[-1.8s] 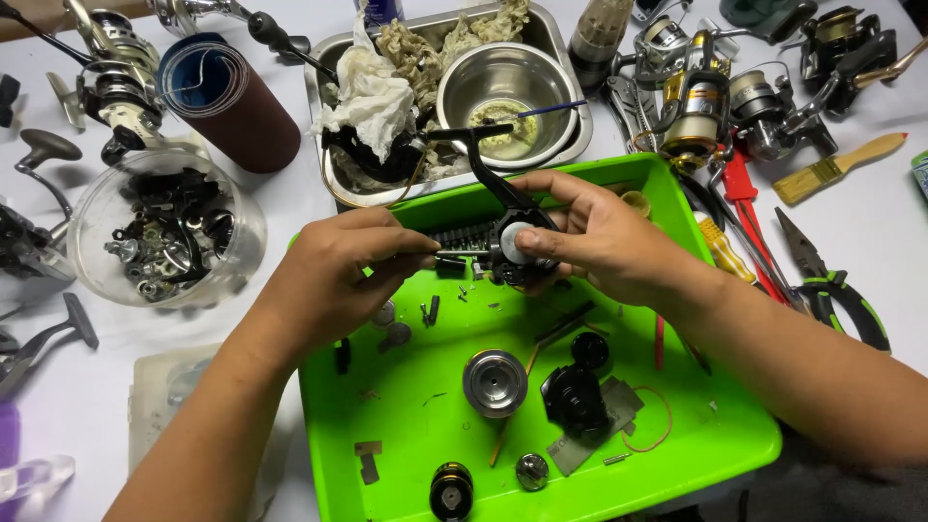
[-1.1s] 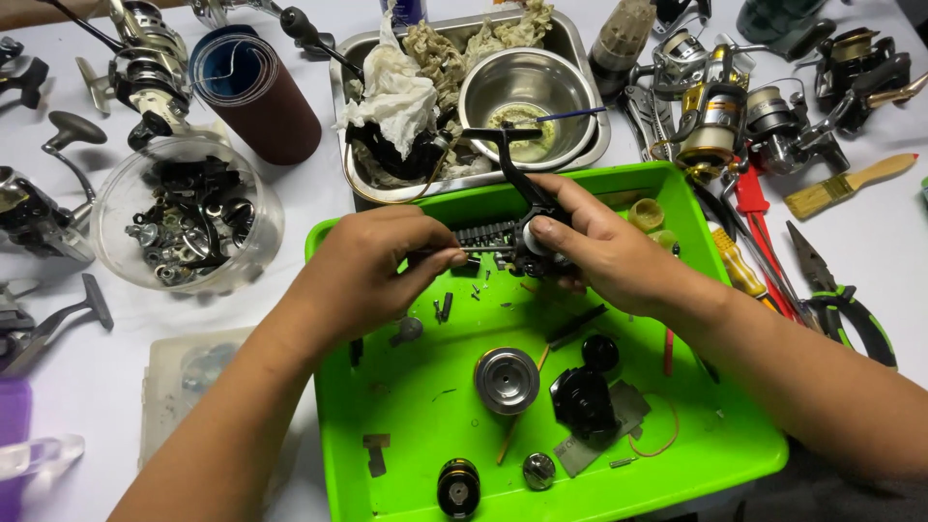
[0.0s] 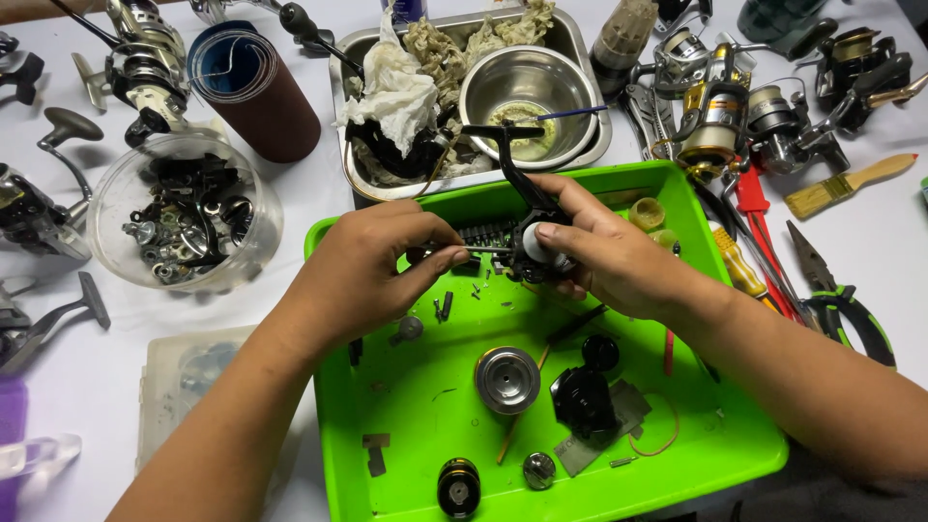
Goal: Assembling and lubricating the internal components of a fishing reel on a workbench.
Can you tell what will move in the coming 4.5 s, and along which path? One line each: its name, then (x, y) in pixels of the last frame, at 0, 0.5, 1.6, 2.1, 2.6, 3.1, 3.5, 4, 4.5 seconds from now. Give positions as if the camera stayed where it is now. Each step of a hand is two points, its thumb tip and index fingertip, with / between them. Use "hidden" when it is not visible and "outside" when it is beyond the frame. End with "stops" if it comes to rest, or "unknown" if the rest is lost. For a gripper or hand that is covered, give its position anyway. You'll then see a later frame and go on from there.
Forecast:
black fishing reel body: (536, 239) (534, 244) (553, 224) (553, 230) (552, 229) (557, 216) (565, 203) (572, 199) (574, 197)
left hand: (457, 247)/(458, 242) (469, 258)/(471, 255) (423, 198)/(429, 166) (400, 187)/(399, 135) (393, 188)/(409, 134) (411, 204)/(431, 185) (425, 217)/(428, 221) (414, 222)/(435, 190) (376, 200)/(411, 152)
right hand: (541, 231)/(517, 183) (541, 242)/(516, 190) (556, 216)/(523, 175) (554, 215)/(516, 186) (552, 218)/(517, 183) (561, 211)/(533, 164) (571, 196)/(552, 142) (580, 193)/(561, 134) (583, 188)/(570, 129)

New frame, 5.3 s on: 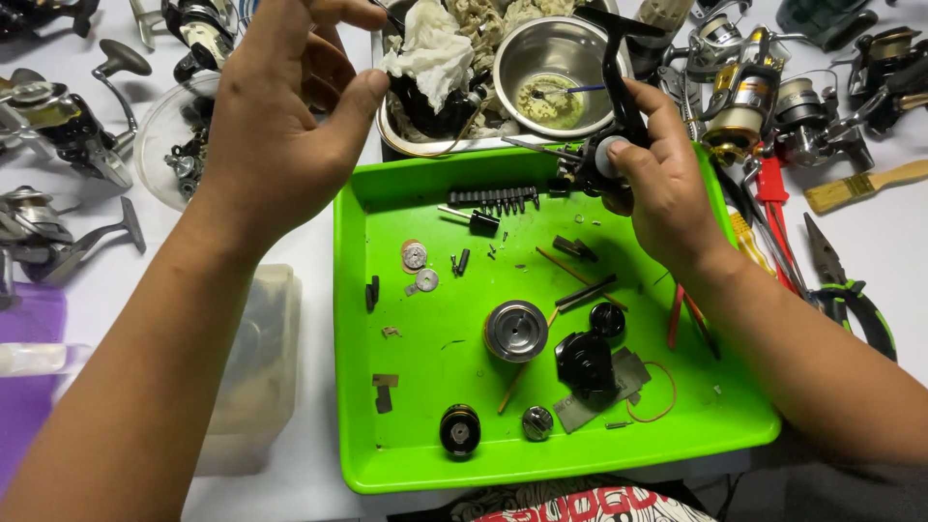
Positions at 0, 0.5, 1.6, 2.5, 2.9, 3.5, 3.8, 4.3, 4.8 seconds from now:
black fishing reel body: (609, 152) (617, 146) (627, 149) (616, 159) (611, 163) (578, 179) (564, 190) stops
black and gold rotor with bail wire: (435, 113) (454, 106) (423, 97) (455, 145) (458, 152) (483, 178) (502, 191) (505, 196) (512, 195)
left hand: (375, 76)/(373, 25) (428, 113)/(462, 105) (419, 145)/(416, 86) (451, 187)/(447, 150) (449, 195)/(446, 155) (478, 216)/(484, 168) (490, 230)/(506, 170) (495, 238)/(512, 176) (500, 235)/(511, 178)
right hand: (620, 146)/(615, 88) (629, 141)/(625, 84) (639, 144)/(636, 77) (625, 163)/(625, 86) (619, 166)/(620, 89) (583, 183)/(578, 110) (566, 198)/(557, 125) (566, 201)/(556, 129) (575, 195)/(561, 122)

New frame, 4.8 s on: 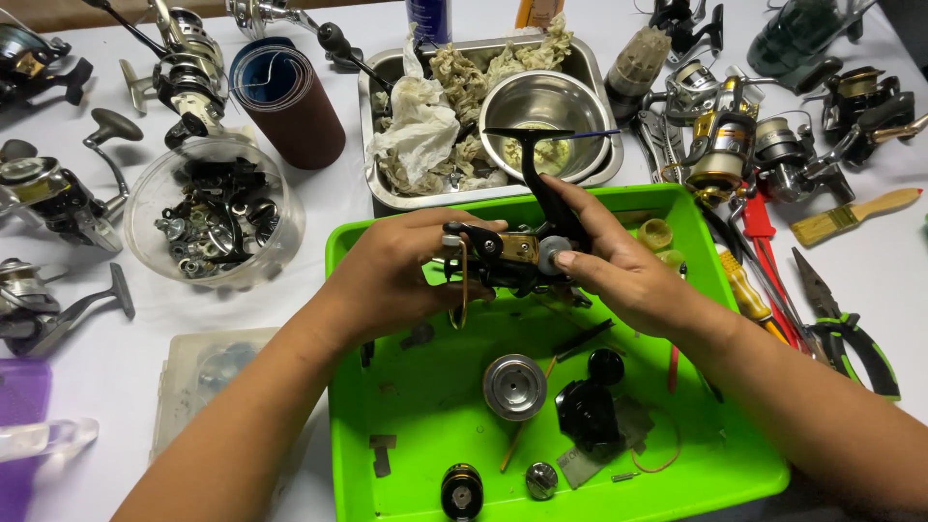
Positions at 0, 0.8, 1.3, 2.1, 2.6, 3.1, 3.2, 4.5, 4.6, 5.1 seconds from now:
black fishing reel body: (552, 246) (555, 251) (555, 250) (561, 238) (559, 241) (578, 228) (592, 215) (588, 215) (569, 227) (492, 262)
black and gold rotor with bail wire: (499, 258) (502, 265) (503, 265) (495, 242) (492, 245) (440, 217) (403, 218) (418, 171) stops
left hand: (489, 297)/(497, 242) (501, 297)/(481, 285) (504, 292)/(495, 276) (495, 280)/(495, 234) (496, 282)/(498, 235) (441, 261)/(431, 209) (407, 256)/(396, 212) (406, 171)/(416, 142) (438, 173)/(445, 139) (484, 277)/(494, 263)
right hand: (562, 254)/(543, 181) (555, 272)/(544, 192) (556, 264)/(541, 187) (558, 251)/(553, 176) (557, 254)/(552, 179) (579, 234)/(578, 162) (595, 220)/(592, 151) (593, 222)/(599, 140) (571, 236)/(567, 155) (490, 273)/(463, 201)

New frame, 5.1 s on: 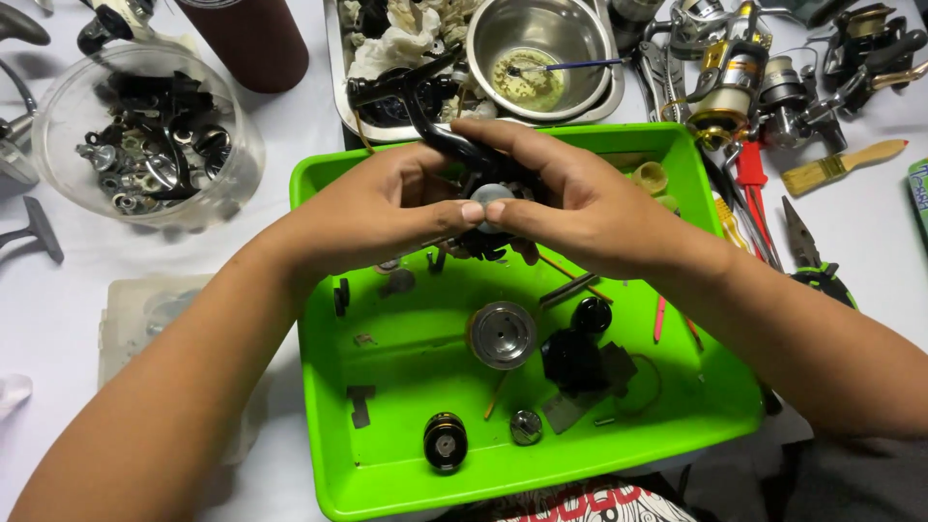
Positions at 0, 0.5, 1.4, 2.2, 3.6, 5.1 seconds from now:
black reel side cover: (573, 362) (573, 362) (574, 378) (633, 373) (507, 203) (501, 215)
left hand: (482, 212)/(490, 199) (475, 196)/(484, 169) (471, 179)/(465, 183) (470, 170)/(464, 184) (477, 177)/(491, 191) (478, 173)/(465, 207)
right hand: (490, 206)/(459, 122) (608, 315)/(595, 287) (604, 383)/(557, 371) (681, 416)/(596, 352) (488, 245)/(492, 150) (500, 245)/(471, 179)

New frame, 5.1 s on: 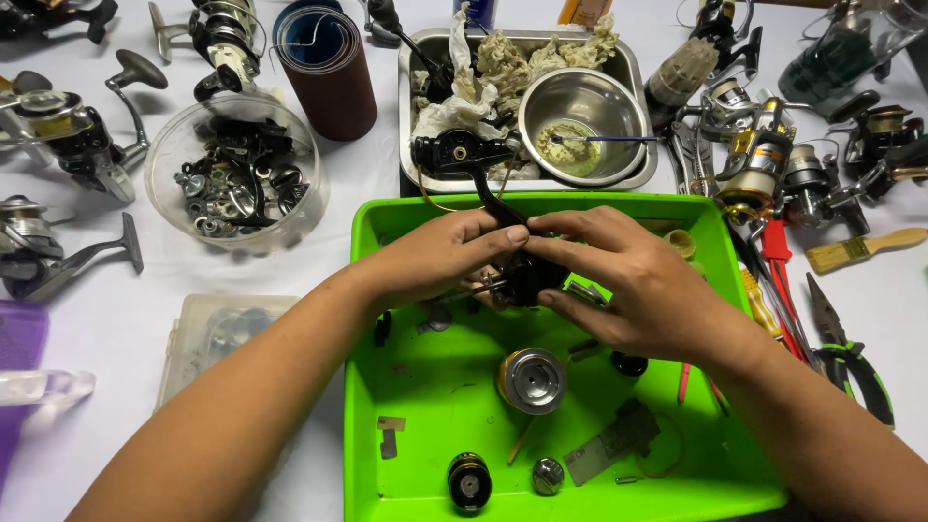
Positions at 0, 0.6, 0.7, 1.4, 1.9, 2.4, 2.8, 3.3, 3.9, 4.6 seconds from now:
black fishing reel body: (519, 258) (522, 254) (524, 251) (525, 253) (512, 244) (509, 233) (503, 217) (504, 229) (504, 218) (484, 199)
black reel side cover: (539, 271) (542, 267) (543, 264) (541, 266) (523, 258) (520, 250) (514, 231) (515, 243) (516, 229) (495, 208)
left hand: (525, 234)/(508, 261) (534, 289)/(544, 246) (533, 287)/(546, 236) (536, 296)/(549, 249) (546, 281)/(539, 262) (539, 261)/(528, 250) (539, 249)/(529, 241) (523, 238)/(527, 246) (531, 247)/(512, 255) (496, 220)/(488, 225)
right hand: (540, 299)/(520, 239) (540, 296)/(517, 245) (551, 291)/(528, 226) (558, 275)/(540, 215) (547, 277)/(531, 231) (557, 260)/(545, 224) (561, 241)/(543, 211) (546, 264)/(541, 222) (602, 206)/(589, 175) (644, 344)/(636, 334)

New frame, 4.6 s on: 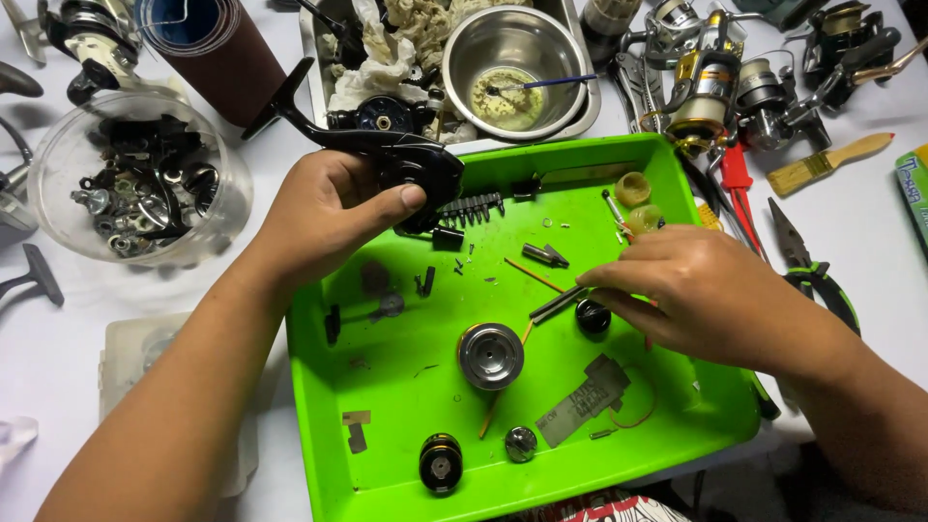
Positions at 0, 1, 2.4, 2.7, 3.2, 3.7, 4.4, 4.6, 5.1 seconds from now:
black fishing reel body: (406, 171) (339, 112) (432, 194) (433, 198) (428, 189) stops
black reel side cover: (420, 178) (352, 117) (444, 203) (446, 208) (442, 196) stops
small gold trim piece: hidden (678, 143) (495, 201) (488, 192) (490, 187) (488, 185) (482, 176) (480, 178) (480, 183)
left hand: (421, 193)/(418, 198) (353, 122)/(306, 168) (453, 219)/(450, 212) (457, 229)/(454, 216) (444, 221)/(442, 217) (444, 210)/(442, 207) (454, 219)/(445, 223) (453, 221)/(449, 221) (448, 221)/(446, 212)
right hand: (598, 299)/(590, 290) (674, 150)/(678, 126) (500, 216)/(483, 169) (496, 208)/(489, 173) (498, 207)/(491, 172) (506, 191)/(492, 160) (494, 217)/(485, 169) (491, 219)/(482, 172) (489, 204)/(484, 175)

